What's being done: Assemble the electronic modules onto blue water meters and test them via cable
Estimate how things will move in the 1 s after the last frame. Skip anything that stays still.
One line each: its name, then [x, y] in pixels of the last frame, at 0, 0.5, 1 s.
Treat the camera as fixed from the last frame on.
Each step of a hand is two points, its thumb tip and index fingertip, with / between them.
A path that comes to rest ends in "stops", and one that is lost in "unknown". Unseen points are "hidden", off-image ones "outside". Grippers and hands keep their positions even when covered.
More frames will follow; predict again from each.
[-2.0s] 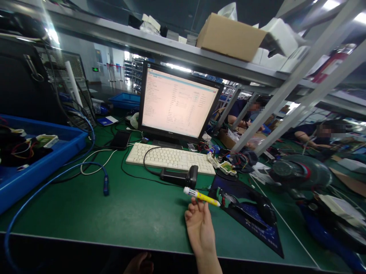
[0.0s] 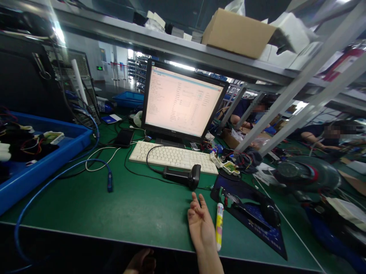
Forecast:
yellow multicolor pen: [219, 227] [218, 226] [215, 209]
right hand: [197, 206]/[200, 196] [207, 216]/[211, 217] [217, 208]/[212, 198]

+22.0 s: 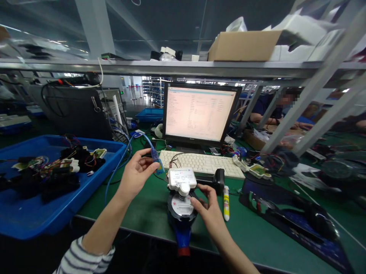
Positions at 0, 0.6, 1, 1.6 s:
blue test cable with probe plug: [156, 159] [176, 162] [176, 163] [175, 166]
left hand: [159, 164]/[152, 151] [177, 166]/[175, 152] [177, 169]/[175, 154] [176, 172]/[172, 157]
right hand: [193, 197]/[198, 186] [179, 193]/[188, 166] [179, 193]/[189, 167] [229, 183]/[236, 165]

